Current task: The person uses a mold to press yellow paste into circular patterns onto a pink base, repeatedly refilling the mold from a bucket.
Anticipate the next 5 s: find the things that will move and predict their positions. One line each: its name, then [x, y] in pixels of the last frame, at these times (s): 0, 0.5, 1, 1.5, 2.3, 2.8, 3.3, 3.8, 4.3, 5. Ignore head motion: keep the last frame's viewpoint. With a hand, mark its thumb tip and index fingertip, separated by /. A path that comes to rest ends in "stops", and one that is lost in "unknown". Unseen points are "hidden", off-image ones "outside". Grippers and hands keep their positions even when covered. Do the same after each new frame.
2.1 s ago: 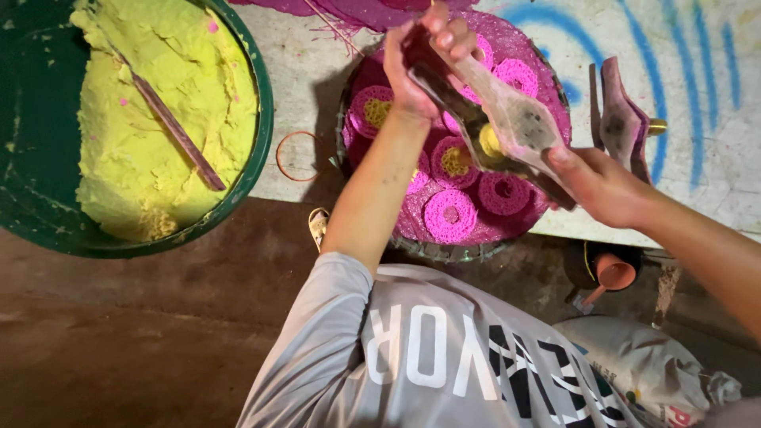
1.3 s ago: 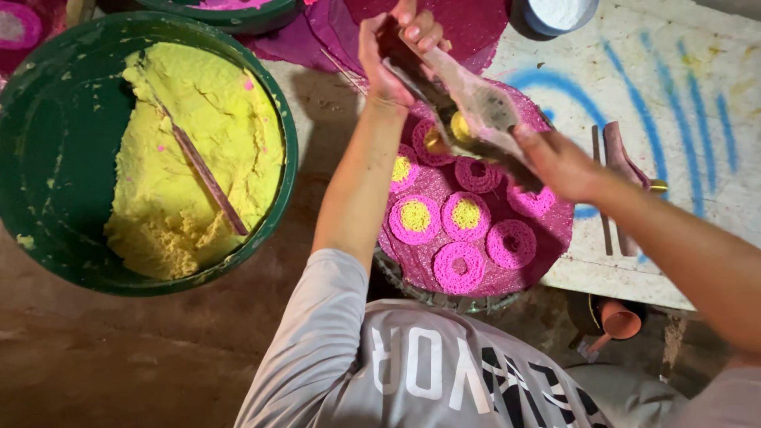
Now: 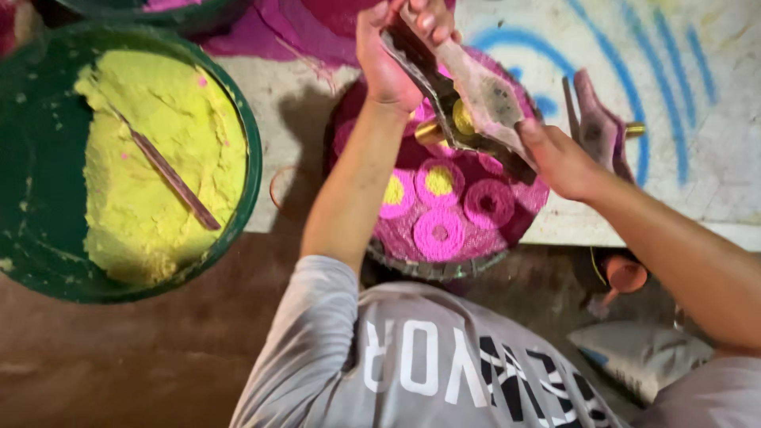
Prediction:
wooden press mold with brass nozzle: [473, 107] [502, 164] [505, 148] [529, 142] [537, 106] [528, 69] [507, 75] [457, 58] [419, 27] [316, 49]
left hand: [385, 2]/[411, 18] [403, 91]/[422, 100] [412, 61]/[439, 70] [448, 57]/[464, 73] [461, 14]/[479, 31] outside outside/[445, 10] outside outside [175, 221]/[162, 205]
right hand: [525, 121]/[518, 151] [553, 173]/[553, 214] [551, 156]/[556, 190] [578, 154]/[571, 189] [580, 109]/[575, 143] [573, 80]/[565, 116] [551, 82]/[557, 112] [494, 64]/[497, 85] [463, 40]/[464, 85] [302, 49]/[288, 58]

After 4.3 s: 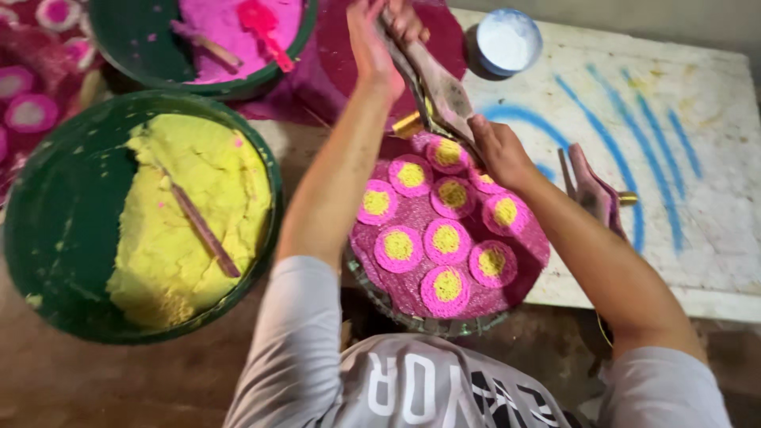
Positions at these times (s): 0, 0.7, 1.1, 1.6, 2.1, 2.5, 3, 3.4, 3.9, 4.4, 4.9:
wooden press mold with brass nozzle: [438, 97] [341, 106] [339, 115] stops
round pink sheet with pink and yellow cakes: [446, 220] [446, 220] [446, 220] [446, 220] [503, 237] [506, 237] [518, 227] [669, 168] outside outside [608, 106]
left hand: outside/[391, 20] [205, 245]/[196, 229] [268, 244]/[273, 228] [364, 177]/[360, 155] [399, 157]/[399, 142] [408, 159]/[405, 155] [406, 147]/[401, 143] [505, 100]/[501, 100] [687, 99]/[682, 100] [672, 92]/[663, 88] [548, 173]/[528, 155]
right hand: [476, 112]/[474, 148] [331, 104]/[316, 111] [427, 105]/[441, 85] [539, 246]/[546, 231] [572, 234]/[581, 234] [574, 235]/[584, 233] [575, 217]/[579, 215] [693, 152]/[696, 150] outside outside [666, 176]/[662, 164]

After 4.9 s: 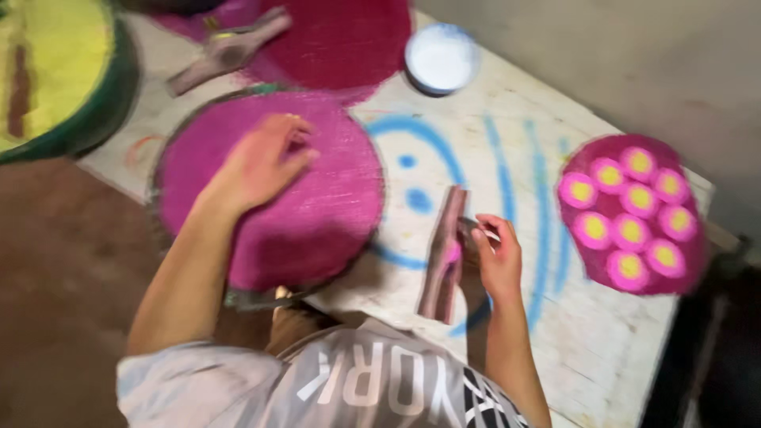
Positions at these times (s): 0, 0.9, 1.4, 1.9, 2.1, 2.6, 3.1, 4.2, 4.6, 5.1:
wooden press mold with brass nozzle: [228, 50] [228, 50] [237, 47] outside [85, 28] outside outside outside outside outside
thin orange ring: [145, 155] [145, 155] [143, 140] [117, 85] [108, 93] [82, 117] stops
wooden-handled knife: [19, 77] [19, 77] [19, 77] [19, 77] [19, 77] [19, 77] hidden [34, 82] [52, 144] outside
left hand: [311, 158]/[303, 133] [204, 149]/[191, 131] [133, 151]/[129, 147] [92, 96]/[69, 50] [52, 59]/outside outside outside outside outside outside
right hand: [476, 232]/[479, 218] [246, 151]/[259, 110] [271, 31]/[266, 6] outside [167, 72]/[191, 83] outside outside [12, 91]/outside [45, 159]/[18, 134] outside

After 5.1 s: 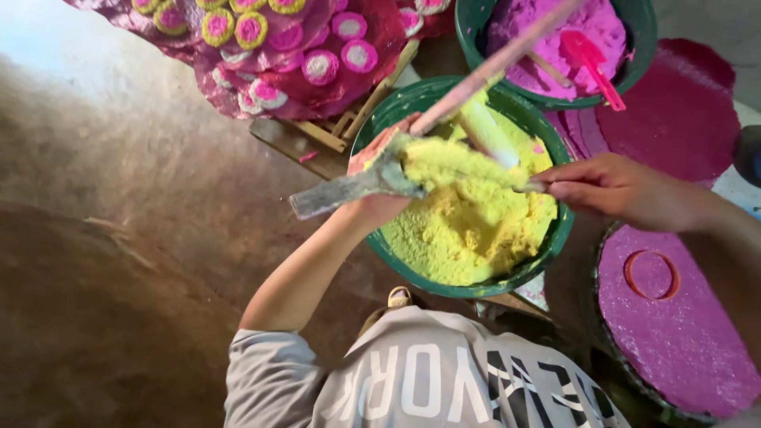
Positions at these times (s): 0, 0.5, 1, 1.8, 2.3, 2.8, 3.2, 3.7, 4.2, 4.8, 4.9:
wooden press mold with brass nozzle: [398, 164] [380, 162] [381, 163] [369, 114] [376, 103] [449, 170] [579, 283] [723, 323] outside outside [734, 296]
thin orange ring: [652, 275] [652, 275] [652, 275] [652, 275] [652, 275] [652, 275] [652, 275] [629, 264] [615, 258] [637, 276] [645, 274]
wooden-handled knife: [523, 184] [503, 183] [495, 178] [434, 164] [435, 173] [423, 184] [413, 193] stops
left hand: [421, 170]/[413, 118] [399, 180]/[393, 143] [397, 171]/[389, 133] [386, 111]/[369, 84] [382, 117]/[364, 74] [451, 211]/[468, 181] [588, 306]/[590, 281] [693, 358]/[757, 320] [600, 241]/[597, 225] [616, 301]/[616, 289] [638, 244]/[633, 212]
right hand: [547, 194]/[525, 179] [544, 204]/[519, 185] [539, 199]/[517, 183] [449, 195]/[432, 153] [444, 191]/[438, 165] [596, 129]/[563, 81] [729, 277]/[701, 286] outside outside outside/[752, 330] outside/[737, 327]

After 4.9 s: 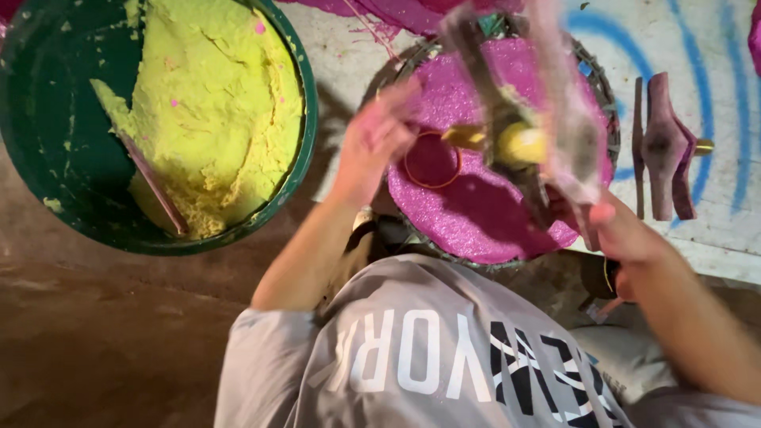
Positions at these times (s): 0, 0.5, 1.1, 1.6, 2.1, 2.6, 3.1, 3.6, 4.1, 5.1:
wooden press mold with brass nozzle: [533, 140] [491, 137] [477, 131] [442, 129] [577, 69] [650, 125] [626, 122] [456, 89] [461, 85] [636, 97]
thin orange ring: [432, 159] [432, 159] [432, 159] [432, 159] [432, 159] [432, 160] [438, 107] [429, 119] stops
left hand: [410, 127]/[412, 86] [369, 79]/[380, 56] [353, 70]/[377, 61] [310, 53]/[343, 53] [431, 123]/[405, 58] [434, 190]/[423, 113] [449, 128]/[424, 40] outside/[362, 15] [351, 19]/[372, 30] [450, 138]/[415, 69]
right hand: [603, 212]/[548, 168] [556, 133]/[556, 175] [528, 136]/[552, 183] [497, 139]/[496, 178] [650, 96]/[595, 135] [723, 188]/[604, 180] [696, 182]/[583, 174] [507, 86]/[514, 137] [504, 90]/[528, 126] [695, 144]/[609, 165]

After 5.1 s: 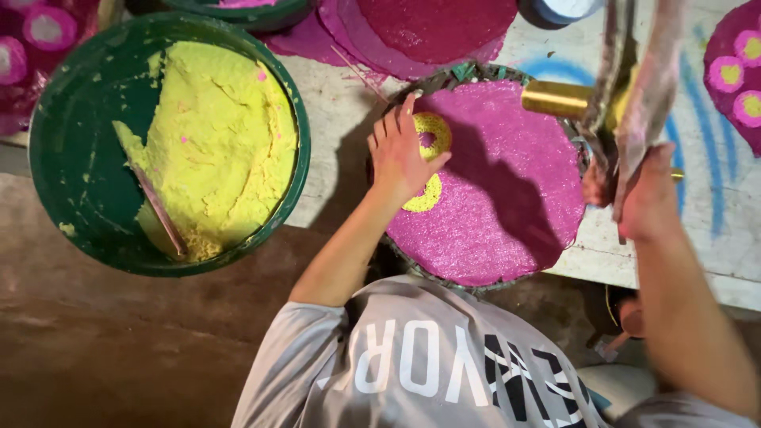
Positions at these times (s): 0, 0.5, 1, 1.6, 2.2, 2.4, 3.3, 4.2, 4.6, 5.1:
wooden press mold with brass nozzle: [618, 109] [649, 166] [539, 267] [331, 353] outside outside outside [65, 207] [32, 209] [44, 201]
thin orange ring: [427, 137] [459, 110] [468, 117] stops
wooden-handled knife: [152, 200] [152, 200] [152, 200] [152, 200] [152, 200] [140, 229] [171, 201] [208, 136] [190, 172] [169, 174]
left hand: [446, 157]/[409, 96] [468, 139]/[450, 65] [521, 300]/[577, 231] [298, 374]/[323, 315] outside outside [23, 227]/outside [85, 214]/[13, 150] [24, 214]/[29, 168] [99, 219]/[44, 168]
right hand: [678, 150]/[602, 175] [687, 224]/[597, 221] [581, 321]/[618, 265] [394, 344]/[409, 306] outside [69, 222]/[68, 208] [162, 208]/[155, 204] [181, 157]/[170, 142] [146, 205]/[124, 188] [118, 206]/[98, 190]

